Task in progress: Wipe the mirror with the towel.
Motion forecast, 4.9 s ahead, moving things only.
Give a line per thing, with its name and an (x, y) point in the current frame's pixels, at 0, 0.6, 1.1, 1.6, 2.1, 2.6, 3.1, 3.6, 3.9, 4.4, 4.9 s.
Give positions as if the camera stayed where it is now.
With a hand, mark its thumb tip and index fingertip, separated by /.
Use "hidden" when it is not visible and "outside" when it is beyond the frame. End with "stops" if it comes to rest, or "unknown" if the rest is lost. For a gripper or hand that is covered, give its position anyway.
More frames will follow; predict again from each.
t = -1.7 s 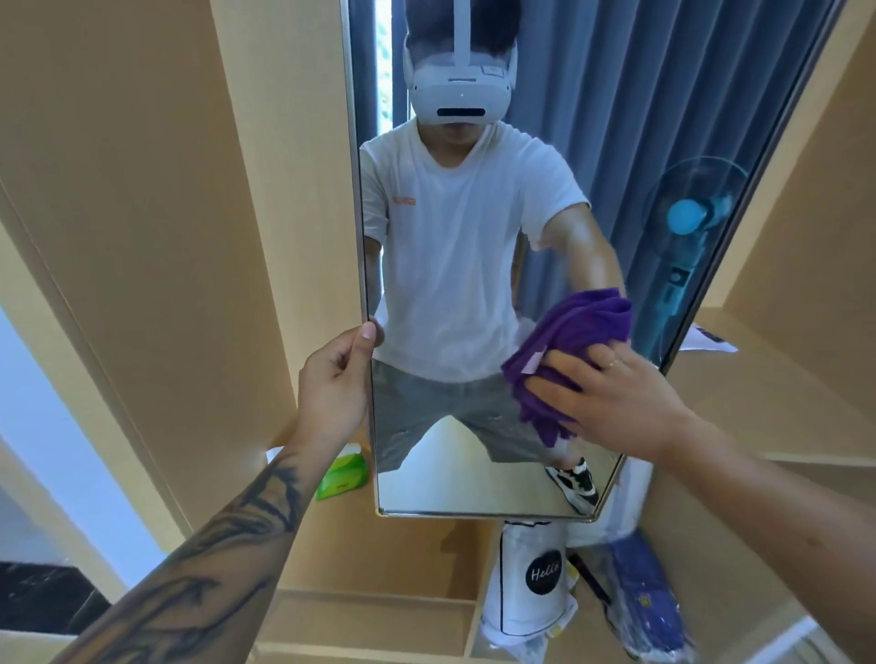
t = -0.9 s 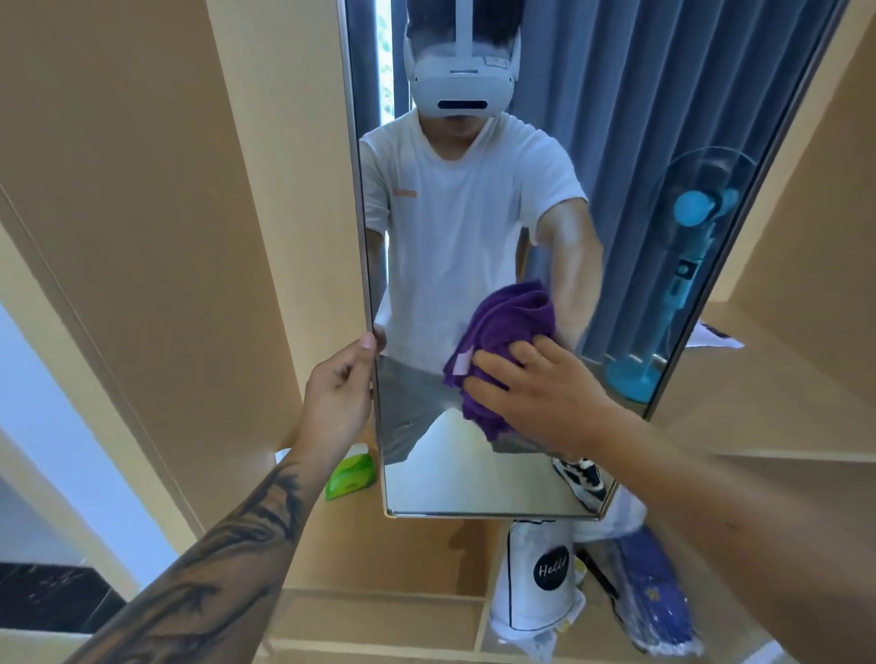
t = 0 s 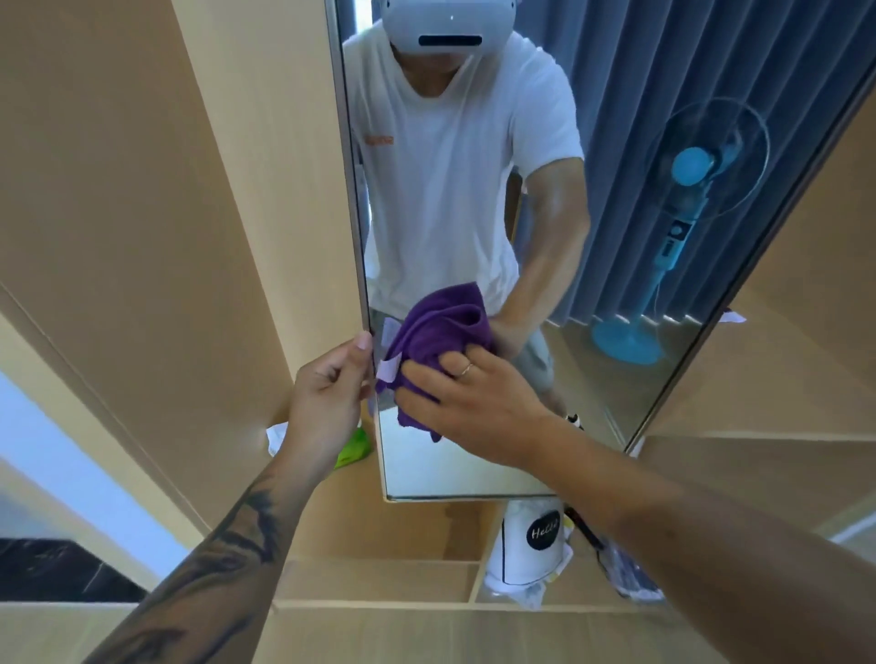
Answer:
purple towel: (435, 345) (637, 367) (449, 394) (598, 407) (422, 405) (591, 417) (423, 432) (532, 440) (530, 438) (471, 407) (451, 443)
left hand: (363, 334)/(391, 359) (372, 362)/(390, 360) (368, 363)/(391, 379) (374, 388)/(391, 392) (375, 399)/(397, 405) (378, 405)/(391, 400) (382, 406)/(401, 415) (381, 408)/(400, 416) (378, 403)/(403, 433) (375, 415)/(398, 426) (380, 405)/(396, 446)
right hand: (437, 393)/(407, 387) (607, 405)/(590, 378) (435, 426)/(423, 427) (587, 441)/(560, 424) (405, 442)/(390, 445) (585, 455)/(560, 442) (410, 468)/(400, 472) (533, 472)/(502, 458) (532, 473)/(503, 465) (460, 436)/(446, 433) (441, 467)/(427, 458)

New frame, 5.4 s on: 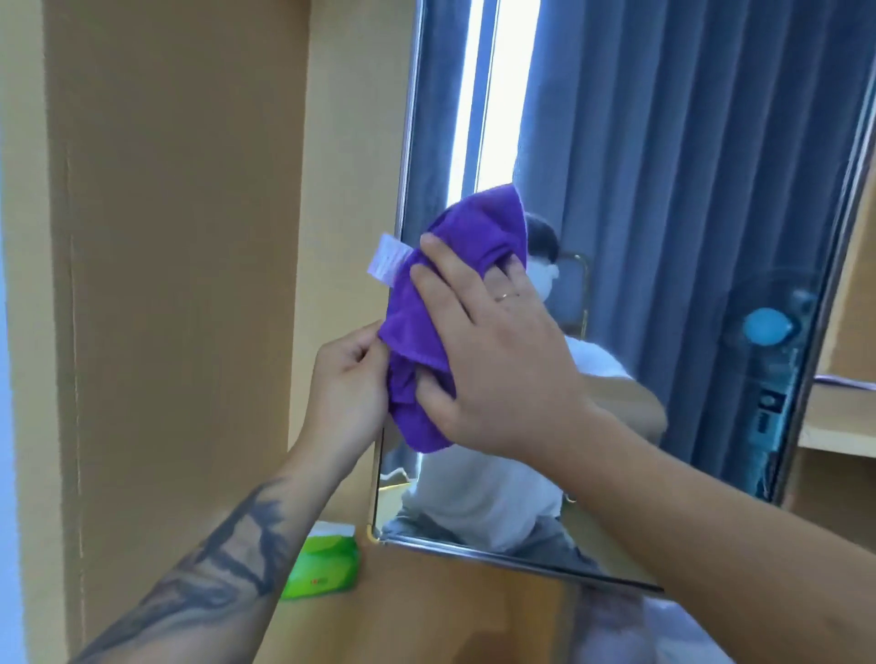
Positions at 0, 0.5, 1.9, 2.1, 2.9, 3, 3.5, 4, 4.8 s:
purple towel: (445, 301) (466, 344) (740, 399) (726, 407) (625, 469) (688, 480) (443, 442) (681, 510) (529, 503)
left hand: (396, 337)/(407, 372) (395, 321)/(415, 357) unknown
right hand: (428, 366)/(429, 269) (480, 387)/(466, 338) (697, 429)/(692, 403) (652, 422)/(673, 401) (625, 534)/(599, 497) (665, 536)/(653, 506) (411, 507)/(396, 466) (668, 573)/(656, 539) (551, 562)/(510, 528)

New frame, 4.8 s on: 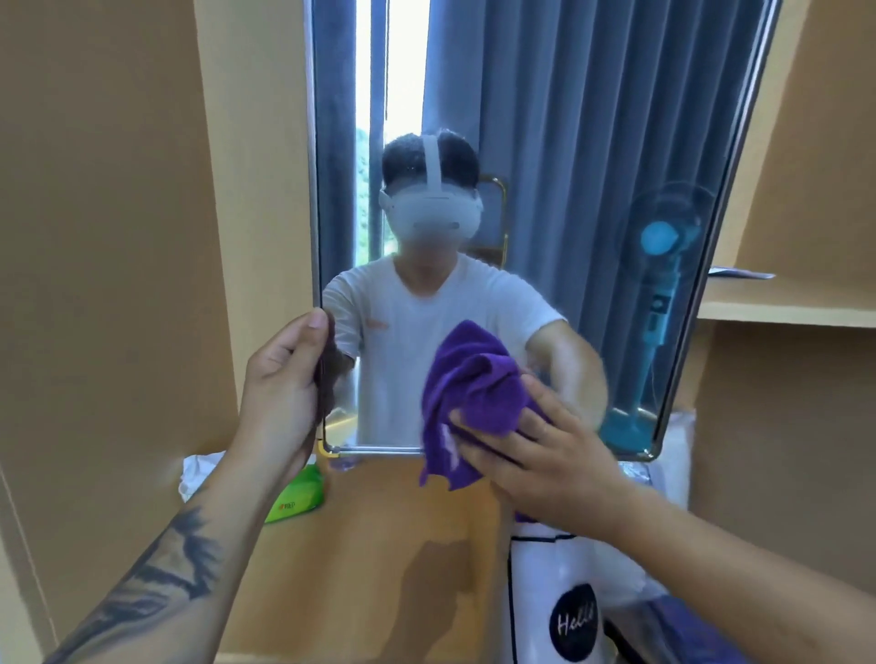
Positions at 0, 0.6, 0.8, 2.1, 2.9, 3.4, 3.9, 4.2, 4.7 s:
purple towel: (472, 397) (461, 386) (395, 387) (521, 401) (598, 426) (529, 434) (440, 428) (366, 289) hidden
left hand: (321, 310)/(347, 330) (321, 305)/(341, 334) (321, 312)/(334, 341) (318, 309)/(335, 339) (317, 340)/(339, 376) (339, 369)/(354, 401) (369, 463)/(357, 499) (314, 242)/(338, 258) outside
right hand: (494, 444)/(456, 420) (463, 442)/(439, 402) (405, 443)/(374, 410) (539, 453)/(501, 424) (568, 474)/(566, 432) (510, 489)/(502, 458) (431, 486)/(416, 448) (355, 353)/(344, 297) outside

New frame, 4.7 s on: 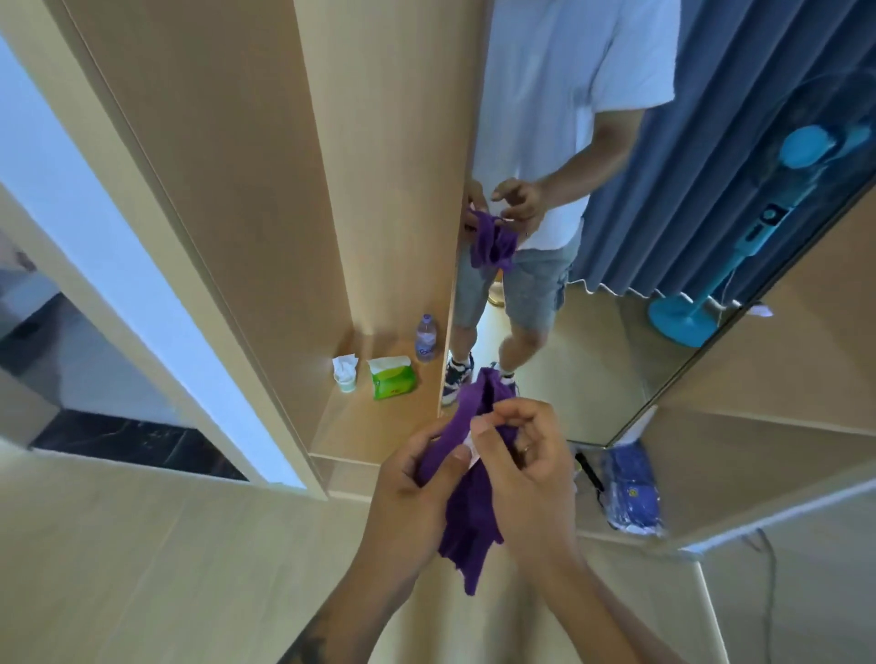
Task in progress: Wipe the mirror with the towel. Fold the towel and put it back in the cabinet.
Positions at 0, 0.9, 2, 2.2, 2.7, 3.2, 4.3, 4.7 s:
purple towel: (472, 479) (604, 536) (592, 548) (612, 536) (623, 533) (596, 494) (584, 485) (526, 475)
left hand: (464, 448)/(468, 421) (599, 482)/(600, 468) (618, 428)/(626, 444) (611, 426)/(613, 439) (578, 398)/(593, 408) (577, 375)/(595, 390) (575, 318)/(585, 332) (574, 342)/(584, 343)
right hand: (474, 421)/(492, 411) (602, 498)/(603, 471) (636, 509)/(635, 467) (653, 509)/(662, 501) (724, 430)/(751, 442) (665, 473)/(703, 462) (557, 526)/(522, 451) (515, 525)/(500, 463)

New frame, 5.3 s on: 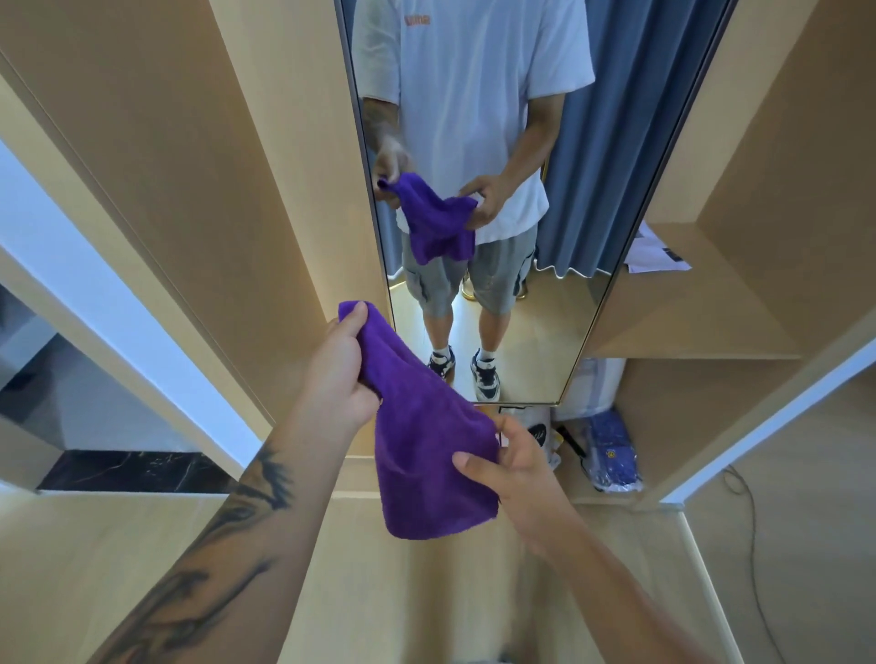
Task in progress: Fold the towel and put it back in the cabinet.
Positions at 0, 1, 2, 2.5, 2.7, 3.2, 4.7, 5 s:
purple towel: (424, 435) (489, 462) (490, 433) (504, 443) (515, 435) (524, 446) (509, 524) (509, 539)
left hand: (375, 302)/(381, 313) (454, 423)/(444, 395) (468, 392)/(454, 359) (448, 412)/(468, 406) (452, 398)/(470, 391) (465, 355)/(476, 360) (479, 497)/(477, 472) (481, 525)/(464, 492)
right hand: (449, 462)/(463, 432) (513, 453)/(511, 414) (543, 406)/(543, 383) (557, 426)/(544, 413) (553, 411)/(564, 408) (581, 388)/(580, 389) (540, 529)/(524, 500) (545, 517)/(541, 484)

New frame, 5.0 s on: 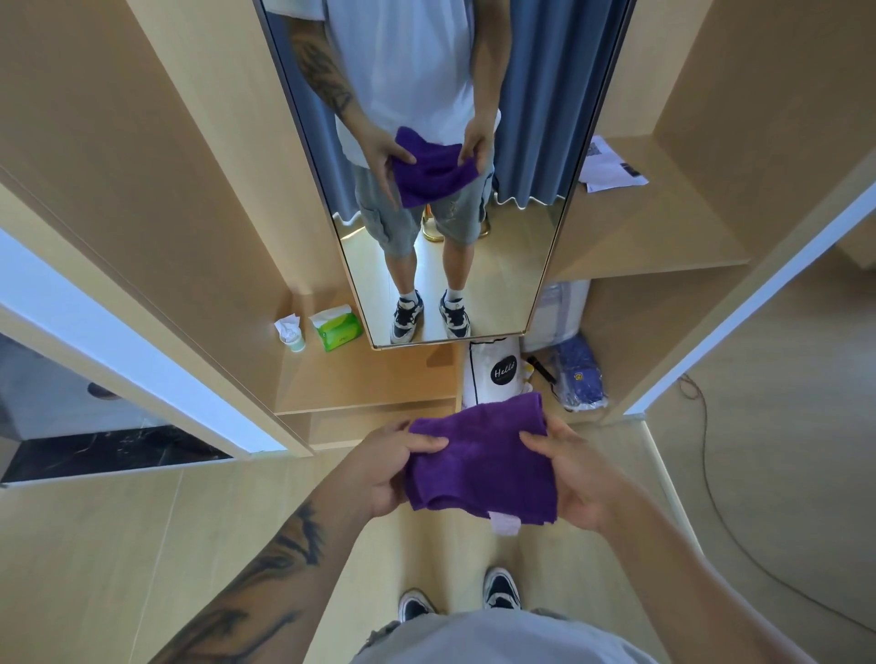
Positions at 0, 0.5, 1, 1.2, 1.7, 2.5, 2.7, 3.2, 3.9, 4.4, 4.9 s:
purple towel: (482, 461) (499, 401) (478, 437) (465, 441) (385, 471) (305, 441) (286, 404) (271, 360) (328, 377) (336, 383) (309, 361)
left hand: (453, 452)/(436, 424) (441, 406)/(419, 329) (394, 433)/(417, 428) (377, 432)/(405, 425) (354, 489)/(346, 433) (273, 458)/(266, 423) (258, 420)/(250, 386) (253, 375)/(242, 335) (314, 390)/(314, 368) (318, 395)/(317, 374) (297, 375)/(301, 350)
right hand: (515, 437)/(509, 407) (556, 420)/(557, 396) (549, 413)/(552, 407) (517, 419)/(523, 407) (433, 450)/(446, 404) (348, 420)/(341, 406) (310, 405)/(321, 374) (292, 373)/(305, 345) (345, 386)/(350, 367) (349, 391)/(357, 371) (323, 369)/(334, 347)

